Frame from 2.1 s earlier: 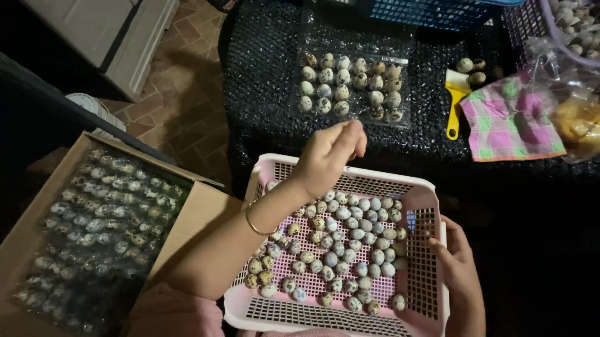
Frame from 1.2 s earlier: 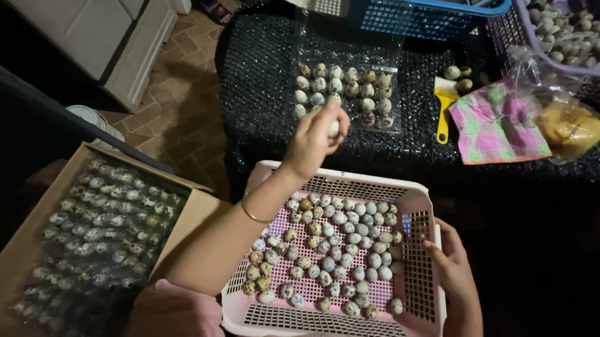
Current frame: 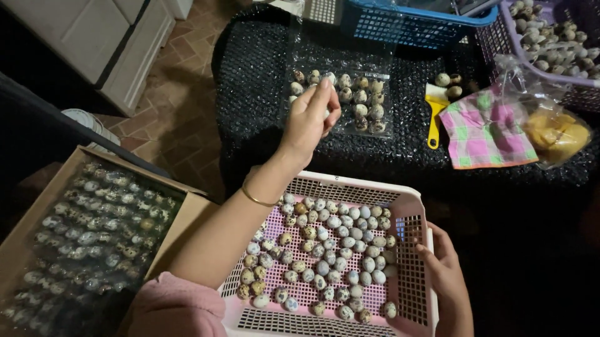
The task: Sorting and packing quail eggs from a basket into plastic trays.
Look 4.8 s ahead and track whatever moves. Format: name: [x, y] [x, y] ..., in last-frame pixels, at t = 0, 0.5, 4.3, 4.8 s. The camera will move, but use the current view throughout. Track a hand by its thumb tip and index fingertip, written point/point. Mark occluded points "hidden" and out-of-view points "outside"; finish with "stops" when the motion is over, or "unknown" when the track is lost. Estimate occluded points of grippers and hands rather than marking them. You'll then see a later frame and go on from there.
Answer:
bluish speckled quail egg: [325, 112] [354, 170] hidden hidden
left hand: [328, 83]/[337, 110] [365, 173]/[376, 172] unknown
right hand: [418, 244]/[421, 224] [419, 246]/[422, 226] [419, 252]/[425, 227] [423, 256]/[426, 228]

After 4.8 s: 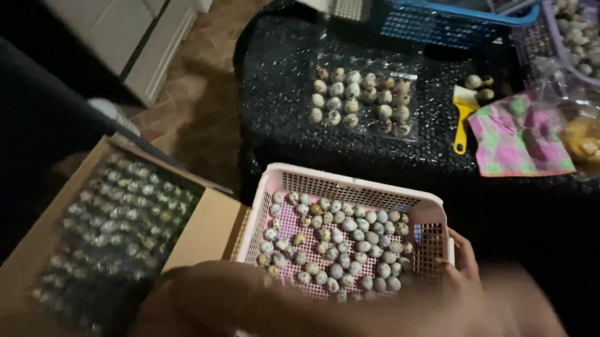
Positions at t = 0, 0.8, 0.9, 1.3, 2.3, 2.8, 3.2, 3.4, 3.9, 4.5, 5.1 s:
bluish speckled quail egg: hidden [373, 102] [372, 105] [370, 105] [368, 105] [371, 105] hidden hidden hidden hidden [367, 121]

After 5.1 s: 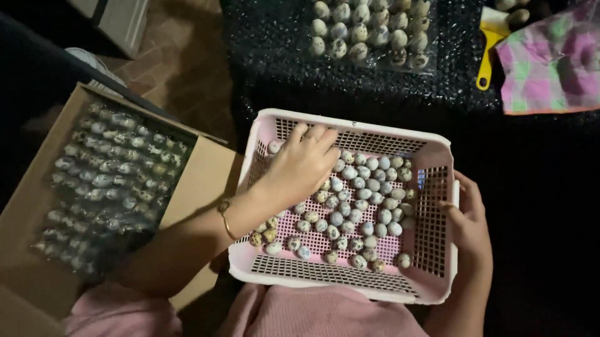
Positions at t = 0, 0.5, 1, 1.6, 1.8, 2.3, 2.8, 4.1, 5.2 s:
pale whitish quail egg: hidden hidden hidden [349, 172] [351, 172] [334, 171] [344, 177] [344, 170] [363, 146]
left hand: [327, 161]/[329, 155] [304, 171]/[316, 164] [315, 188]/[323, 187] [329, 189]/[339, 188] [336, 184]/[342, 184] [347, 155]/[343, 184] [351, 162]/[355, 186] [346, 155]/[361, 180] [373, 153]/[382, 154]

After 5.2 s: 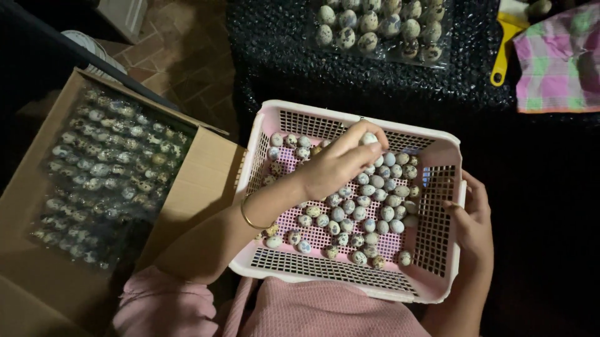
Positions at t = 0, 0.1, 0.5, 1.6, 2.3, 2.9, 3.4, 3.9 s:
pale whitish quail egg: [368, 140] [371, 143] [362, 144] [353, 148] [359, 141] [360, 146] [365, 148] [368, 153]
left hand: [379, 149]/[388, 149] [384, 154]/[397, 147] [385, 144]/[375, 160] [362, 130]/[363, 160] [374, 143]/[373, 157] [371, 145]/[373, 161] [383, 158]/[381, 169] [381, 133]/[383, 162]

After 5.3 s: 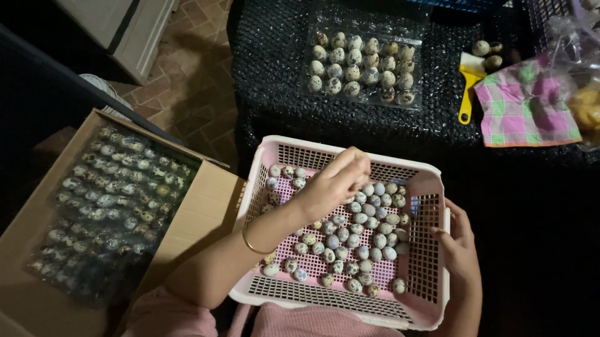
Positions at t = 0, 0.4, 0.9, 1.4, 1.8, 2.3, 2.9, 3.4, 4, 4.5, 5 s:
pale whitish quail egg: [360, 178] [364, 177] [355, 177] [360, 170] [352, 171] [356, 162] [360, 151] [360, 137] [359, 107] [370, 89] [369, 89]
left hand: [364, 165]/[368, 178] [377, 183]/[392, 175] [360, 154]/[364, 181] [377, 166]/[371, 187] [358, 148]/[366, 176] [363, 158]/[369, 177] [367, 151]/[381, 154] [370, 115]/[371, 140] [368, 83]/[385, 104] [386, 90]/[394, 83] [360, 66]/[357, 100]

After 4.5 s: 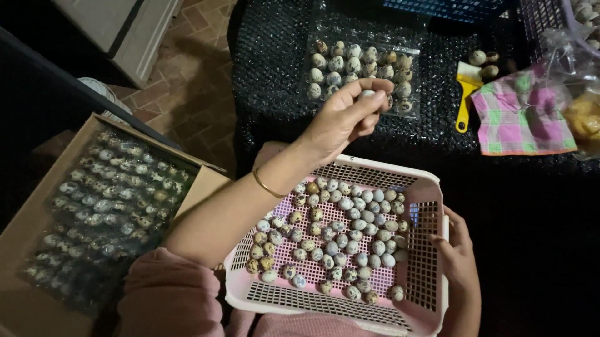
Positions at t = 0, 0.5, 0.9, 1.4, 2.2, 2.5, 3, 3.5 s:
pale whitish quail egg: [367, 96] [366, 97] [365, 97] [367, 102] [377, 100] [380, 96] [384, 91] [383, 73]
left hand: [383, 98]/[390, 91] [357, 74]/[354, 107] [376, 86]/[382, 98] [376, 81]/[369, 110] [384, 105]/[397, 100] [385, 86]/[389, 104] [390, 81]/[405, 84] [385, 82]/[394, 67]

